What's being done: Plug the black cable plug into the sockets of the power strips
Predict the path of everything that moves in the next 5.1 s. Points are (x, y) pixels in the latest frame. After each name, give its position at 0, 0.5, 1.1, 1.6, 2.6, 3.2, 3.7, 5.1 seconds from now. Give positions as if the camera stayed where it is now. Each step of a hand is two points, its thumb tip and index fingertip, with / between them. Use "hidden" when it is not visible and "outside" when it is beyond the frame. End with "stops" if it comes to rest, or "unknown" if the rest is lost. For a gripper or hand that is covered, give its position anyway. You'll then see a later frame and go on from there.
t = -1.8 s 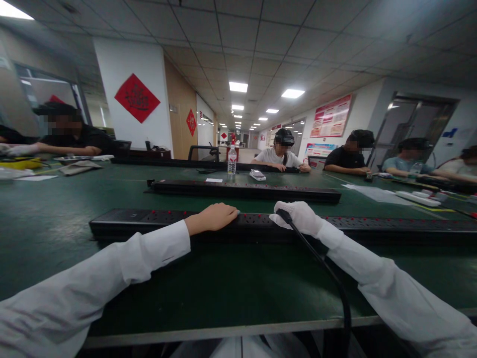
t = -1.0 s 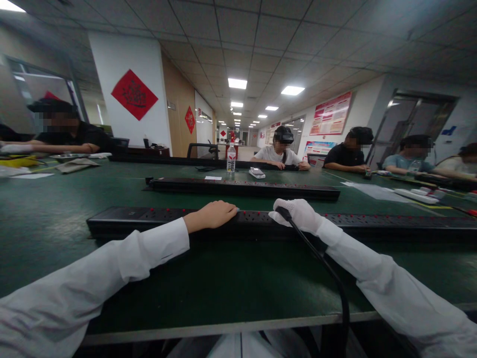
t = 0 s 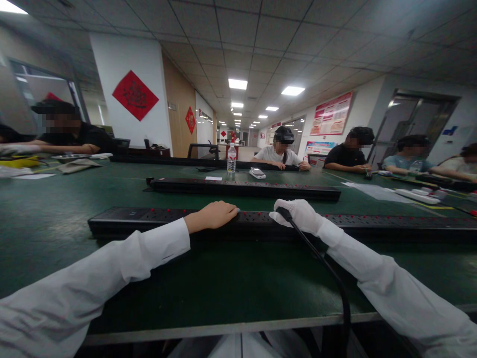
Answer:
black plug with cable: (284, 213) (284, 213) (284, 213) (284, 213) (284, 213) (290, 196) (270, 211) (270, 206)
right hand: (274, 214)/(280, 212) (274, 214)/(279, 211) (274, 214)/(279, 211) (274, 214)/(279, 212) (274, 214)/(279, 212) (276, 190)/(277, 191) (258, 207)/(264, 210) (259, 200)/(268, 203)

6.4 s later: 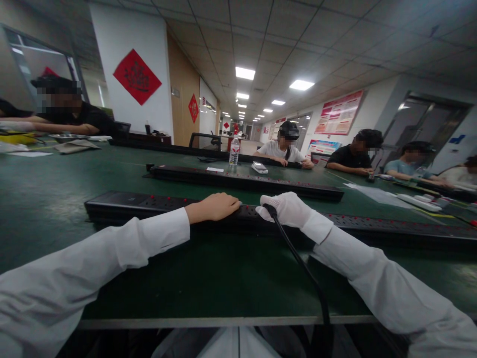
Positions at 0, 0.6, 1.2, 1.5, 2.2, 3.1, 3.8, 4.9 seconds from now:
black plug with cable: (271, 211) (270, 209) (270, 208) (287, 210) (290, 209) (289, 209) (288, 208) (278, 209)
long black power strip with red sockets: (265, 224) (262, 222) (261, 222) (279, 223) (281, 223) (280, 224) (280, 224) (264, 222)
left hand: (241, 204)/(236, 208) (238, 205)/(235, 208) (240, 203)/(235, 205) (243, 204)/(238, 206) (243, 205)/(238, 207) (242, 205)/(239, 207) (241, 205)/(237, 207) (229, 208)/(230, 207)
right hand: (261, 208)/(267, 208) (259, 210)/(266, 209) (261, 211)/(266, 208) (277, 212)/(281, 211) (278, 211)/(281, 209) (280, 212)/(273, 207) (280, 212)/(273, 207) (267, 209)/(265, 207)

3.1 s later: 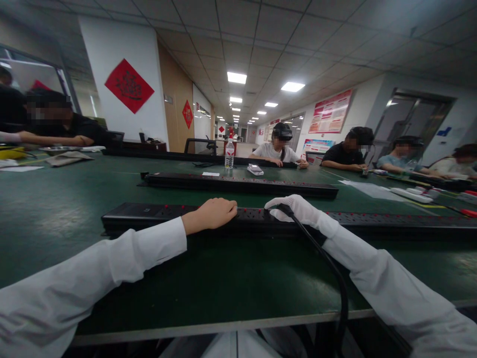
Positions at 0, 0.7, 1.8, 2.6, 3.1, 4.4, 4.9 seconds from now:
black plug with cable: (285, 209) (284, 208) (274, 210) (276, 212) (275, 212) (292, 172) (257, 209)
long black power strip with red sockets: (277, 225) (277, 224) (261, 224) (264, 223) (265, 224) (267, 218) (263, 224)
left hand: (238, 208)/(235, 211) (238, 208)/(234, 211) (225, 212)/(227, 211) (225, 212)/(228, 211) (225, 213)/(229, 212) (231, 207)/(226, 213) (231, 206)/(225, 214)
right hand: (276, 213)/(269, 208) (276, 213)/(269, 208) (263, 211)/(261, 209) (269, 216)/(264, 212) (268, 215)/(262, 211) (276, 165)/(280, 174) (244, 208)/(251, 210)

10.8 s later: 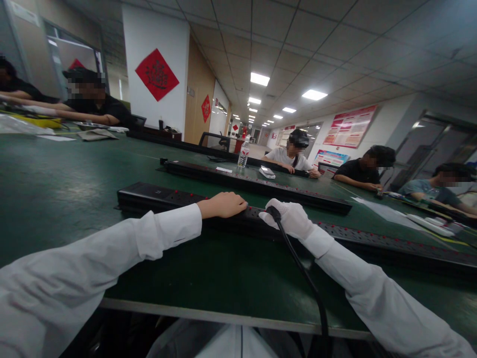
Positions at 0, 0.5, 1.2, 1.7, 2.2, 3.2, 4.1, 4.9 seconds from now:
black plug with cable: (274, 214) (274, 214) (274, 214) (275, 212) (259, 204) (258, 204) (256, 210) (258, 210)
right hand: (263, 213)/(271, 209) (265, 213)/(269, 210) (265, 214)/(269, 210) (266, 204)/(271, 206) (254, 192)/(259, 194) (247, 203)/(256, 204) (247, 208)/(255, 206) (247, 208)/(256, 206)

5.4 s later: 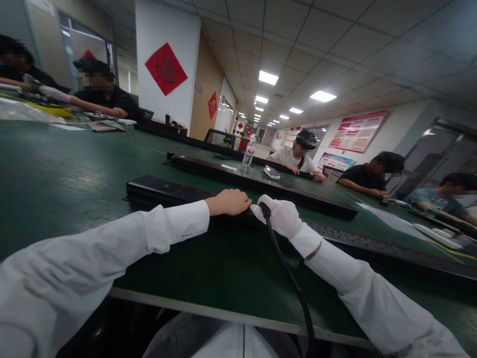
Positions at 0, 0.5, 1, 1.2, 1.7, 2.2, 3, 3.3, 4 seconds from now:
black plug with cable: (265, 210) (265, 210) (265, 209) (265, 210) (265, 208) (282, 213) stops
long black power strip with red sockets: (279, 235) (279, 234) (278, 234) (278, 234) (280, 234) (296, 238) stops
right hand: (255, 208)/(263, 206) (255, 208)/(263, 206) (255, 210)/(263, 207) (255, 211)/(261, 208) (254, 207)/(264, 208) (270, 211)/(278, 215) (271, 211)/(277, 213) (272, 211)/(278, 213) (272, 212)/(270, 207)

